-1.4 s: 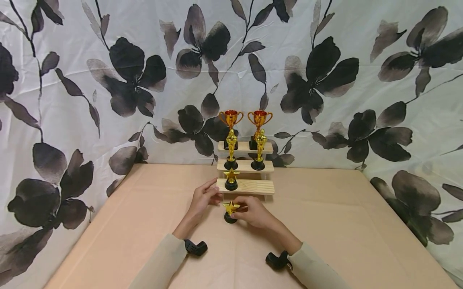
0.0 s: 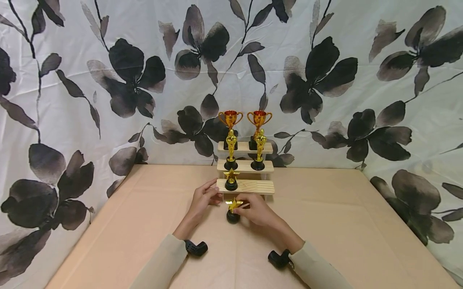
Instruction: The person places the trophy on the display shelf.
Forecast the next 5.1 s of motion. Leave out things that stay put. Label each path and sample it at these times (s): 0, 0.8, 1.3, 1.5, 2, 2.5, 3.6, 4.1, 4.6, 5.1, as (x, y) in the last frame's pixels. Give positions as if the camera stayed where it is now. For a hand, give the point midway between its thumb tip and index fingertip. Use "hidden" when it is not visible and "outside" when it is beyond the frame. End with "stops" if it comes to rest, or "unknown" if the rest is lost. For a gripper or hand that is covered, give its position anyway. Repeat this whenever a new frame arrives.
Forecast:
gold star trophy with black base: (234, 212) (245, 199) (256, 189) (258, 187) (257, 183) stops
right hand: (238, 210) (250, 198) (262, 188) (264, 187) (264, 182) (264, 179) (265, 180) (265, 179) (265, 180) (282, 182)

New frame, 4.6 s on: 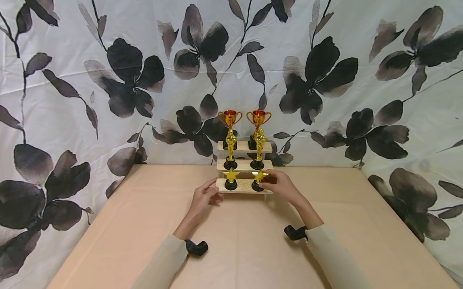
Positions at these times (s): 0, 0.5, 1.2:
right hand: (265, 180) (282, 182) (301, 185)

